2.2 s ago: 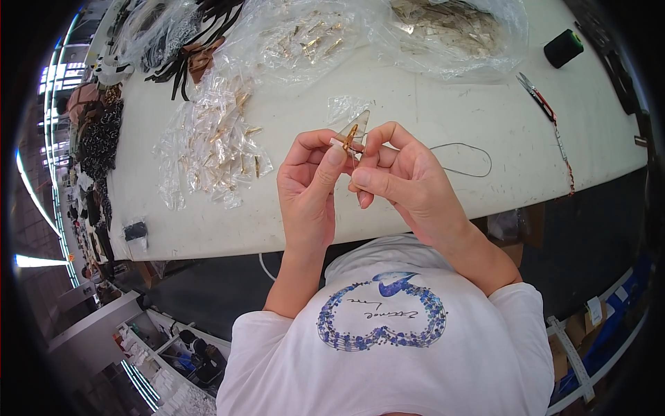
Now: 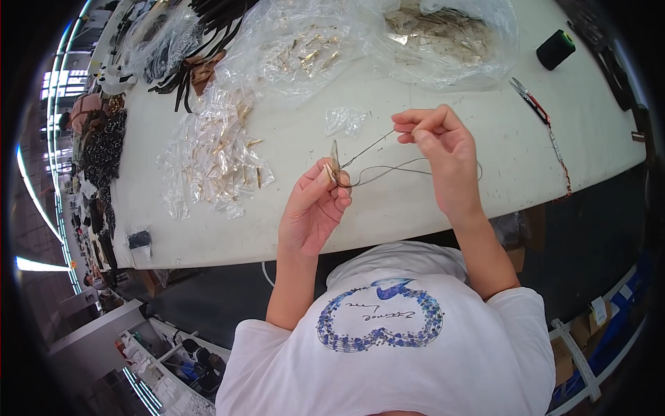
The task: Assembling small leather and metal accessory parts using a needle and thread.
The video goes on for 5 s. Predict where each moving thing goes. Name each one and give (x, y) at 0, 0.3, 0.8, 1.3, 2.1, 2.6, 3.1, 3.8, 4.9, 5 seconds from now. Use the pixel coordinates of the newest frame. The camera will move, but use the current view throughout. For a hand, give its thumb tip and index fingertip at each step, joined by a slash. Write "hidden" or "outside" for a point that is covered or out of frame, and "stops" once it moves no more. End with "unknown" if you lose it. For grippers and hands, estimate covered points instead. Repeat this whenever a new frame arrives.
gold and translucent triangular accessory: (335, 166) (322, 161) (281, 159) (272, 166) (263, 175) (296, 195) (313, 197) (315, 191) (276, 186) (270, 187)
needle with black thread: (382, 156) (413, 145) (447, 146) (445, 175) (431, 186) (444, 139) (439, 141) (436, 142) (379, 153) (397, 157)
left hand: (320, 172)/(333, 167) (308, 170)/(314, 167) (267, 169)/(276, 161) (261, 174)/(268, 170) (252, 185)/(259, 178) (282, 203)/(295, 196) (299, 205)/(310, 196) (299, 196)/(315, 191) (267, 192)/(278, 181) (261, 193)/(272, 181)
right hand: (410, 143)/(414, 142) (530, 112)/(525, 111) (622, 179)/(620, 166) (636, 205)/(637, 195) (633, 208)/(636, 202) (381, 182)/(371, 172) (349, 191)/(339, 185) (347, 191)/(343, 188) (502, 106)/(487, 99) (556, 114)/(546, 102)

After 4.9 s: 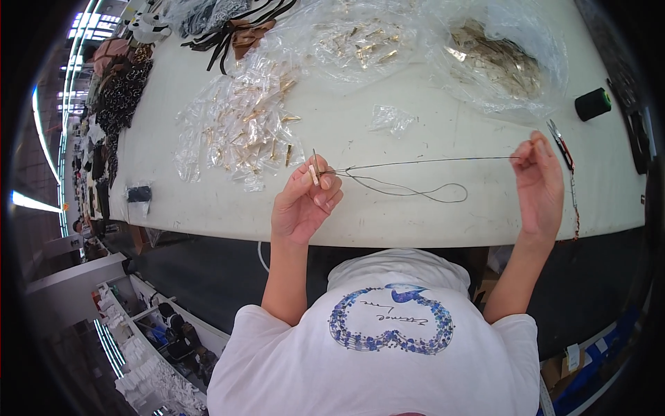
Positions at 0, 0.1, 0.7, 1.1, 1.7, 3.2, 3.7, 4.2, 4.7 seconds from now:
gold and translucent triangular accessory: (315, 171) (307, 169) (337, 167) (332, 161) (360, 168) (408, 193) (408, 192) (405, 195) (403, 198)
needle with black thread: (421, 161) (431, 169) (428, 174) (405, 157) (469, 158) (461, 152) stops
left hand: (304, 174)/(318, 166) (297, 174)/(311, 164) (322, 171)/(341, 161) (320, 164)/(336, 159) (344, 172)/(355, 167) (389, 197)/(387, 186) (389, 195)/(388, 184) (386, 195)/(386, 186) (387, 199)/(386, 190)
right hand: (543, 146)/(531, 136) (584, 164)/(577, 151) (472, 164)/(468, 147) (437, 160)/(434, 163) (555, 153)/(544, 150) (419, 196)/(407, 184) (418, 191)/(406, 180) (417, 192)/(404, 183) (416, 194)/(403, 186)

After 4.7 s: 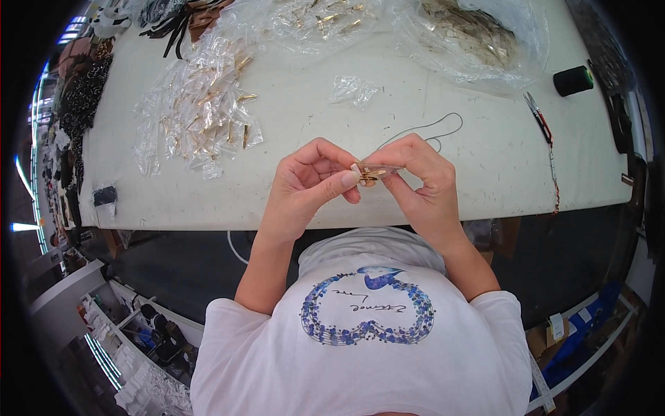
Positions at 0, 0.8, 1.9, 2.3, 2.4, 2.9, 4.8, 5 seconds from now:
gold and translucent triangular accessory: (371, 174) (369, 175) (365, 177) (367, 174) (367, 175) (354, 172) (229, 124) (264, 110)
needle with black thread: (435, 123) (434, 124) (431, 125) (430, 125) (430, 125) (448, 133) (401, 150) (395, 170)
left hand: (352, 176)/(351, 167) (351, 178)/(350, 168) (350, 179)/(348, 172) (348, 178)/(348, 169) (348, 179)/(348, 170) (341, 170)/(337, 162) (223, 135)/(220, 128) (249, 125)/(257, 112)
right hand: (385, 169)/(370, 161) (382, 171)/(369, 164) (380, 173)/(367, 167) (380, 171)/(369, 162) (378, 173)/(367, 165) (359, 185)/(353, 171) (629, 278)/(631, 272) (546, 149)/(545, 134)

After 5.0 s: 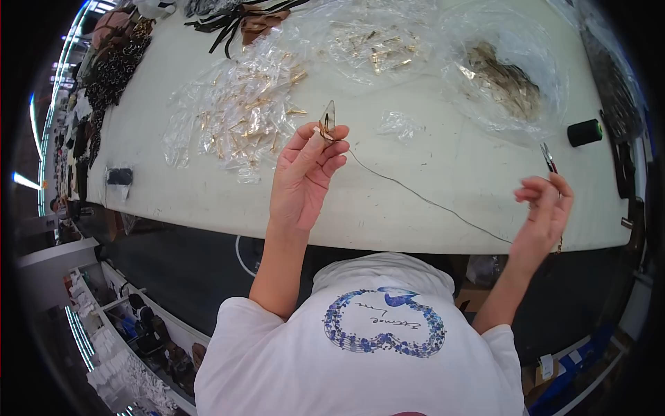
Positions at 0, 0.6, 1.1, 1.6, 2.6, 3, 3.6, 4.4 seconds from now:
gold and translucent triangular accessory: (327, 124) (403, 158) (402, 169) (398, 171) (394, 170) (398, 172) (395, 169) (384, 184)
needle with black thread: (426, 200) (494, 196) stops
left hand: (312, 135)/(320, 124) (382, 167)/(379, 151) (384, 178)/(381, 161) (379, 179)/(380, 165) (378, 178)/(378, 163) (380, 181)/(383, 170) (380, 176)/(375, 166) (368, 179)/(376, 180)
right hand: (557, 194)/(557, 181) (416, 197)/(423, 176) (406, 196)/(418, 176) (406, 191)/(417, 174) (407, 190)/(418, 186) (405, 183)/(421, 182) (402, 177)/(418, 160) (405, 189)/(406, 185)

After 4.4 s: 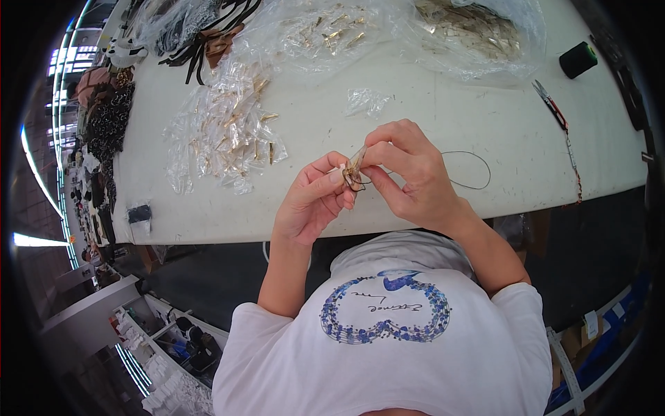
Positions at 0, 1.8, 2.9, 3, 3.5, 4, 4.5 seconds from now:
gold and translucent triangular accessory: (352, 171) (357, 177) (336, 157) (328, 158) (303, 165) (364, 164) (353, 151)
needle with black thread: (469, 153) (474, 156) (433, 127) (442, 132) (462, 175) (465, 135) (457, 136)
left hand: (333, 170)/(343, 168) (342, 179)/(348, 175) (320, 163)/(320, 159) (312, 166)/(310, 161) (286, 171)/(286, 165) (355, 172)/(348, 165) (338, 159)/(340, 152)
right hand: (373, 171)/(368, 167) (380, 176)/(373, 171) (571, 110)/(563, 99) (591, 118)/(583, 107) (645, 194)/(642, 196) (376, 169)/(382, 152) (393, 173)/(398, 167)

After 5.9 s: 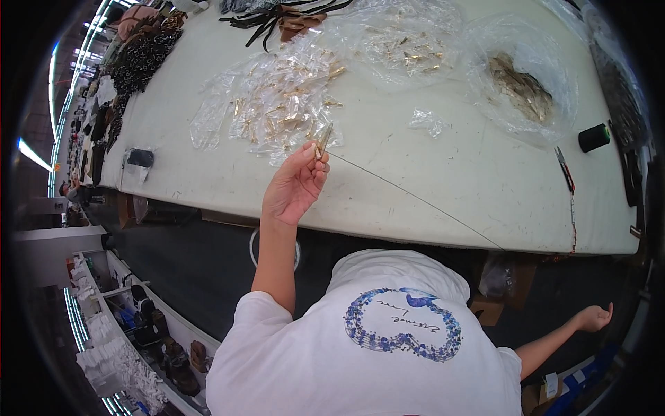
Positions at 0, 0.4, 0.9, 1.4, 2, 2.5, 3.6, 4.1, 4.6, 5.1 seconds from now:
gold and translucent triangular accessory: (321, 142) (383, 125) (434, 151) (429, 169) (409, 173) (414, 174) (420, 178) stops
needle with black thread: (436, 208) (464, 199) (516, 177) (506, 171) (496, 168) (497, 168) stops
left hand: (306, 151)/(313, 144) (363, 126)/(368, 124) (422, 157)/(422, 146) (418, 172)/(419, 167) (394, 173)/(400, 171) (399, 172)/(406, 172) (406, 175)/(412, 176) (409, 176)/(414, 178) unknown
right hand: (607, 316)/(610, 303) (596, 203)/(591, 191) (450, 149)/(448, 148) (449, 166)/(443, 165) (436, 179)/(434, 173) (436, 180)/(433, 169) (439, 184)/(438, 175) stops

